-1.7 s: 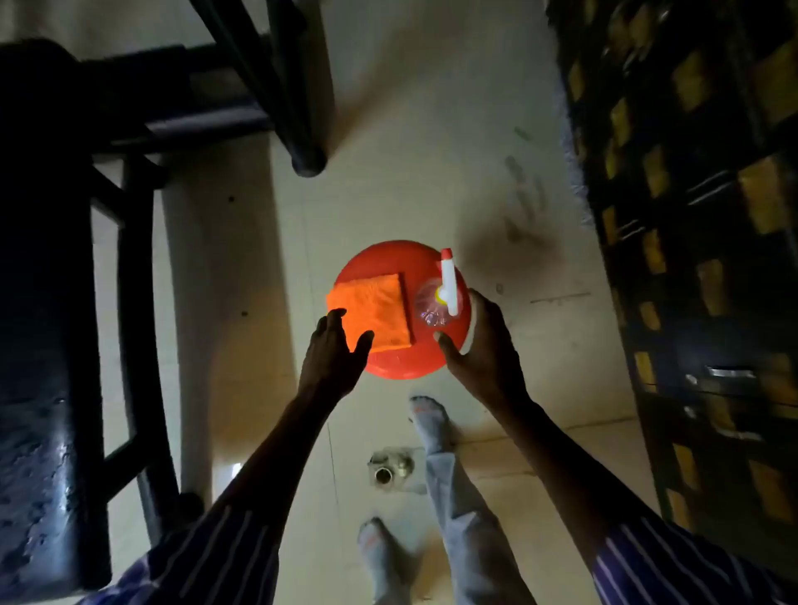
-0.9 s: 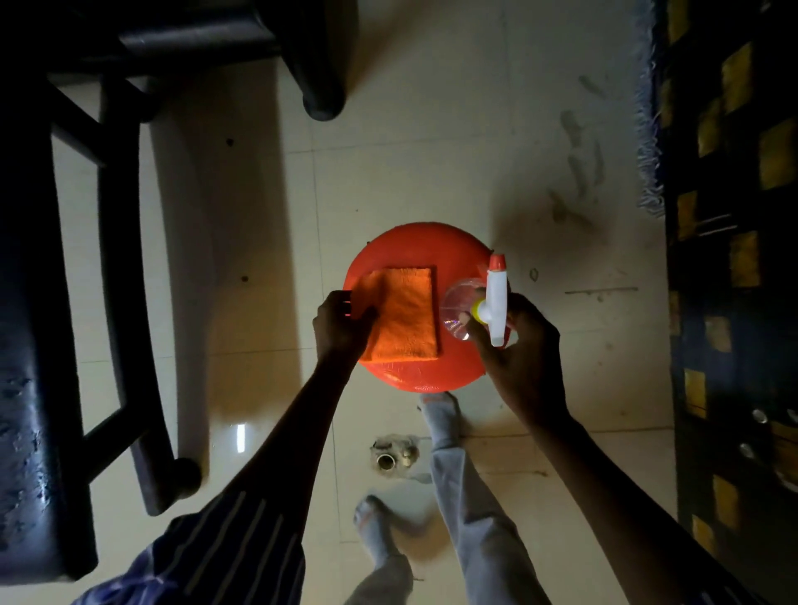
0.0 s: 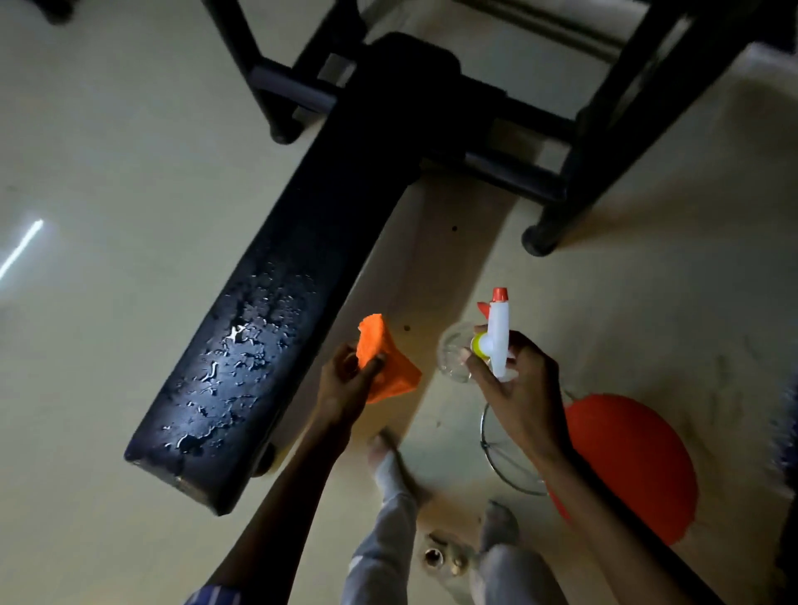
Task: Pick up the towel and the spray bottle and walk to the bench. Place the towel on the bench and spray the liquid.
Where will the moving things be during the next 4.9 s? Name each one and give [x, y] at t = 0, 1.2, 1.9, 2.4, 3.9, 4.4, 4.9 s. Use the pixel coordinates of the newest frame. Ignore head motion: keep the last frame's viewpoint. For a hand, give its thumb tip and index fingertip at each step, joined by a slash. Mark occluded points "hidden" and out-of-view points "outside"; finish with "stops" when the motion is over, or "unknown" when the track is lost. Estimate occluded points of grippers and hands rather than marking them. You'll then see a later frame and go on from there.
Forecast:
orange towel: [385, 359] [326, 223] stops
clear spray bottle with white and red trigger: [478, 344] [345, 157] [319, 250] [350, 269] [263, 420] [305, 398] [362, 317]
left hand: [381, 359]/[375, 353] [307, 227]/[289, 229] [354, 275]/[317, 270] [298, 322]/[262, 317] [232, 462]/[198, 466] [243, 427]/[206, 430] [289, 335]/[252, 329]
right hand: [465, 357]/[479, 340] [341, 159]/[344, 152] [292, 240]/[303, 234] [298, 254]/[303, 259] [194, 431]/[242, 428] [239, 407]/[270, 405] [307, 306]/[324, 317]

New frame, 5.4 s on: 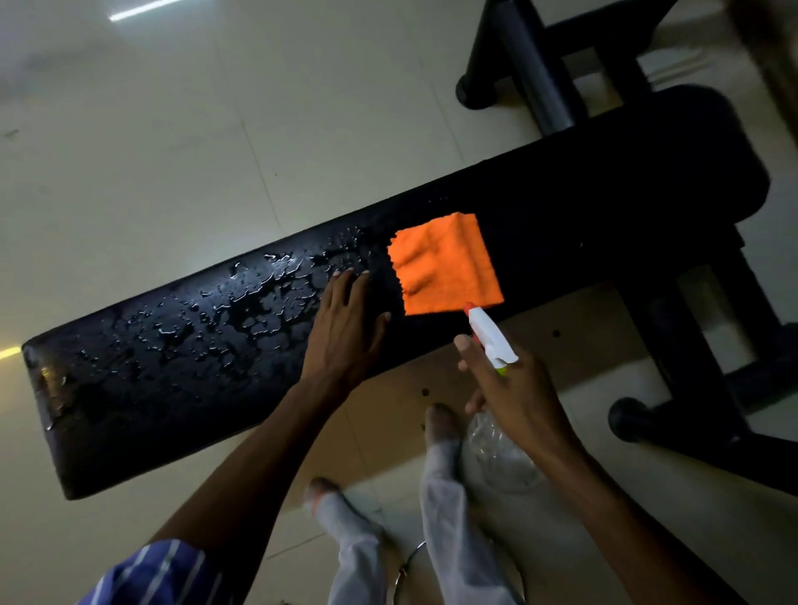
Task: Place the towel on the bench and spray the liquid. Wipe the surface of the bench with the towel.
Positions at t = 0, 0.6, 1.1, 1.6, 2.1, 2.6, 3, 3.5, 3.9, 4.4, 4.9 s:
orange towel: [444, 264] [462, 271] [417, 281] [395, 308] [373, 320] [383, 273] [388, 271] [375, 257] [362, 275] [344, 283] [329, 288]
clear spray bottle with white and red trigger: [501, 405] [562, 284] [505, 241] [526, 248] stops
left hand: [385, 314]/[365, 275] [461, 255]/[445, 236] [419, 292]/[401, 280] [394, 306]/[380, 291] [324, 330]/[310, 309] [315, 332]/[300, 315] [319, 314]/[292, 283] [305, 319]/[277, 286] [292, 328]/[264, 292] [268, 342]/[241, 305] [251, 353]/[222, 317]
right hand: [464, 336]/[466, 352] [594, 208]/[579, 216] [507, 199]/[521, 183] [489, 287]/[512, 290] [410, 297]/[401, 287] [362, 303]/[369, 288] [358, 287]/[356, 240] [342, 270]/[344, 225] [329, 291]/[334, 246] [313, 301]/[309, 256] [300, 306]/[292, 261]

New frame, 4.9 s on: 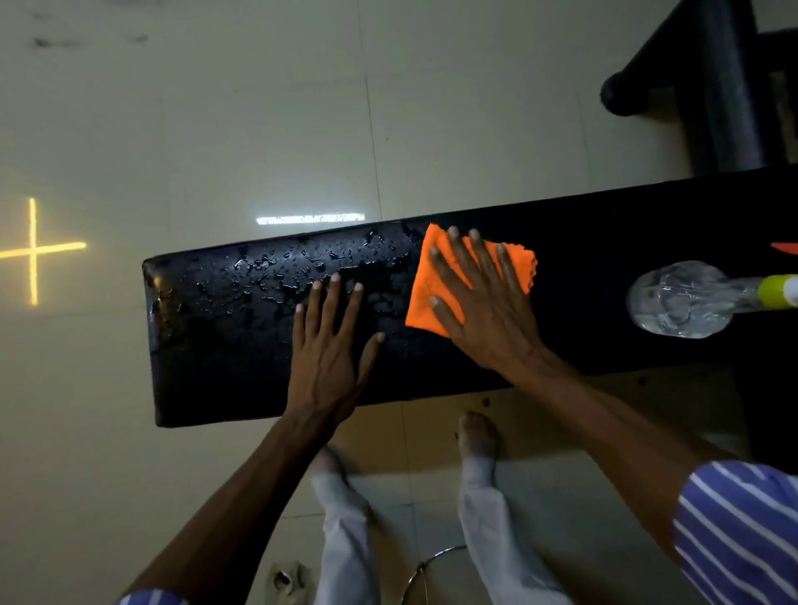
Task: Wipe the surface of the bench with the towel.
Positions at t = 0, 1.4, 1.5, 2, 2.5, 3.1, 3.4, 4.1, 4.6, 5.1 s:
orange towel: [468, 282] [384, 279] [385, 256] [342, 265] [293, 270] [248, 270] [245, 267] [234, 302] [212, 312] [190, 286]
left hand: [375, 332]/[352, 285] [297, 335]/[275, 288] [291, 332]/[267, 286] [245, 344]/[218, 299] [230, 368]/[198, 323] [217, 381]/[188, 335] [212, 382]/[184, 342] [265, 292]/[243, 250] [234, 297]/[201, 264] [205, 271]/[176, 242]
right hand: [436, 295]/[441, 244] [354, 294]/[349, 248] [355, 263]/[357, 218] [311, 274]/[305, 230] [265, 281]/[259, 238] [207, 274]/[209, 232] [214, 274]/[210, 232] [296, 261]/[289, 227] [279, 273]/[265, 239] [269, 281]/[257, 240]

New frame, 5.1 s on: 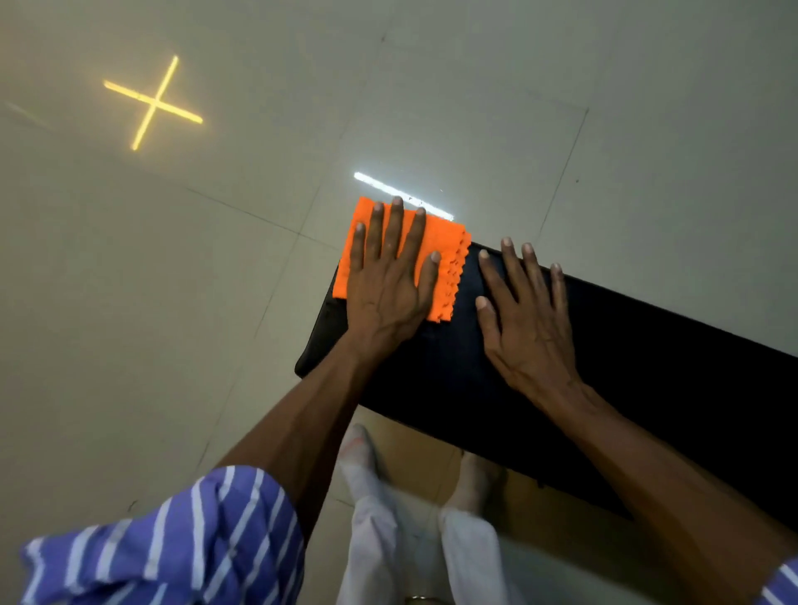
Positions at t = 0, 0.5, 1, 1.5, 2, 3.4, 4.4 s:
orange towel: [401, 258] [387, 262] [366, 282] [348, 318] [355, 349] [456, 372] [494, 414]
left hand: [428, 253]/[411, 209] [407, 254]/[382, 213] [379, 275]/[343, 244] [352, 320]/[314, 300] [373, 349]/[333, 321] [490, 379]/[477, 331] [458, 407]/[459, 356]
right hand: [486, 296]/[493, 249] [481, 299]/[493, 249] [475, 303]/[471, 258] [443, 310]/[430, 264] [457, 313]/[454, 265] [573, 401]/[595, 355] [545, 411]/[577, 364]

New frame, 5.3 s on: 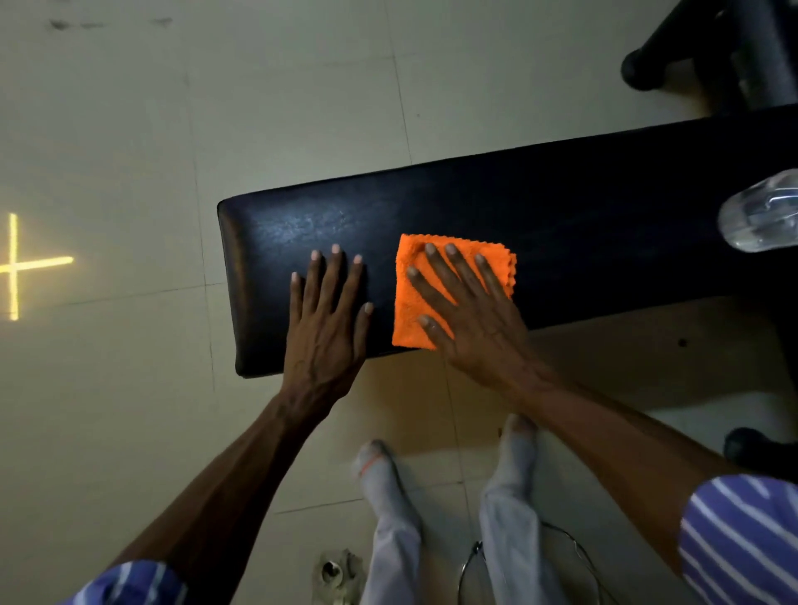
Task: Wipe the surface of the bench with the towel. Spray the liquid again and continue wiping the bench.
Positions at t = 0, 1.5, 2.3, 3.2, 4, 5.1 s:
orange towel: [451, 291] [538, 271] [598, 300] [636, 201] [633, 202] [618, 242]
clear spray bottle with white and red trigger: [764, 210] [764, 210] [764, 210] [764, 210] [764, 210] outside
left hand: [362, 303]/[350, 258] [412, 292]/[391, 241] [545, 279]/[532, 227] [597, 228]/[576, 181] [570, 202]/[555, 159] [696, 227]/[679, 206]
right hand: [426, 310]/[421, 262] [523, 280]/[527, 236] [593, 319]/[603, 273] [635, 211]/[655, 164] [635, 206]/[643, 163] outside

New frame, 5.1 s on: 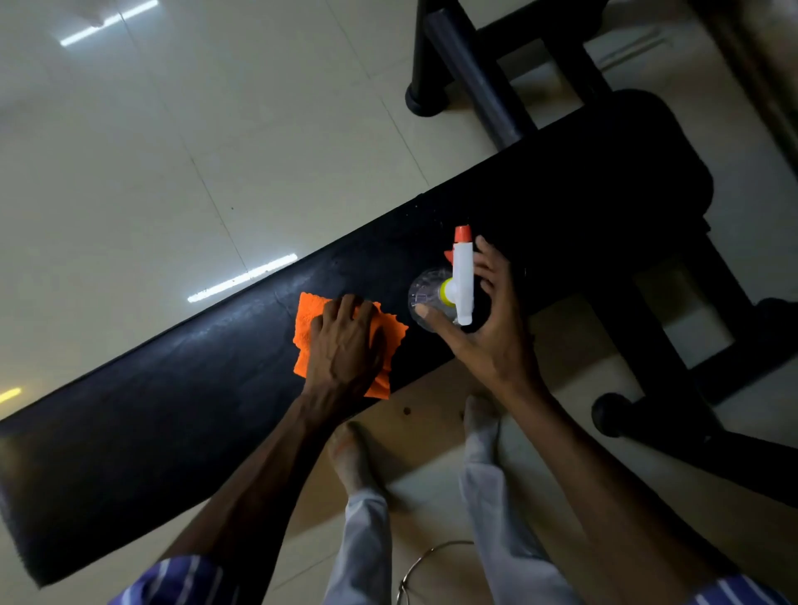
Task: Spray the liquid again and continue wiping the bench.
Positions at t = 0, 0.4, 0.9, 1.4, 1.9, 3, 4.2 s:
clear spray bottle with white and red trigger: [445, 291] [485, 262] [541, 325] [612, 305] [745, 317] [586, 388] [224, 332]
left hand: [378, 335]/[369, 312] [397, 328]/[382, 305] [436, 334]/[399, 279] [493, 314]/[460, 252] [569, 301]/[549, 237] [462, 332]/[439, 286] [261, 405]/[224, 374]
right hand: [422, 307]/[477, 243] [478, 195]/[477, 185] [465, 268]/[479, 286] [567, 227]/[559, 226] [766, 212]/[731, 239] [542, 336]/[549, 357] [154, 360]/[179, 312]

